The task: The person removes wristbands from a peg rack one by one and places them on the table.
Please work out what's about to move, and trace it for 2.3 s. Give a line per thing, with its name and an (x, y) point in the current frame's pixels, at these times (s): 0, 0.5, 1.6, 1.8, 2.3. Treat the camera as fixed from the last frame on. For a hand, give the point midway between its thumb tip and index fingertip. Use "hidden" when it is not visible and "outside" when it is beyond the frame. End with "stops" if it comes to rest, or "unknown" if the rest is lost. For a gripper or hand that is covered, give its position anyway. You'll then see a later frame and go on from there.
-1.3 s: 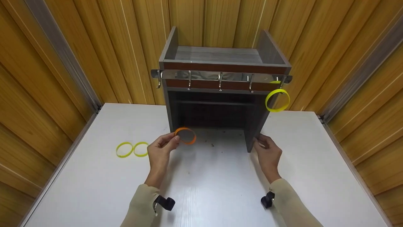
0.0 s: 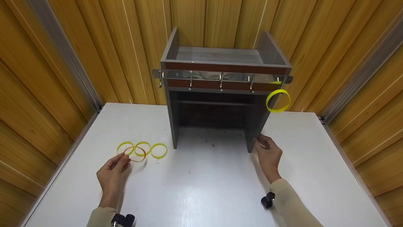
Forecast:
orange wristband: (135, 154) (122, 162) stops
left hand: (129, 157) (115, 166) (115, 166) (121, 161) (147, 146)

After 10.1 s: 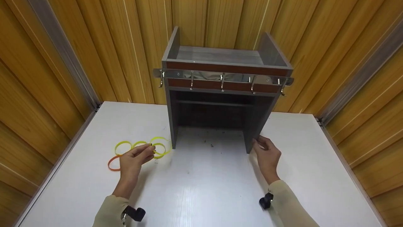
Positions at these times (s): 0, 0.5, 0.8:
yellow wristband: (161, 146) (143, 156) (141, 162)
left hand: (155, 148) (138, 158) (136, 161)

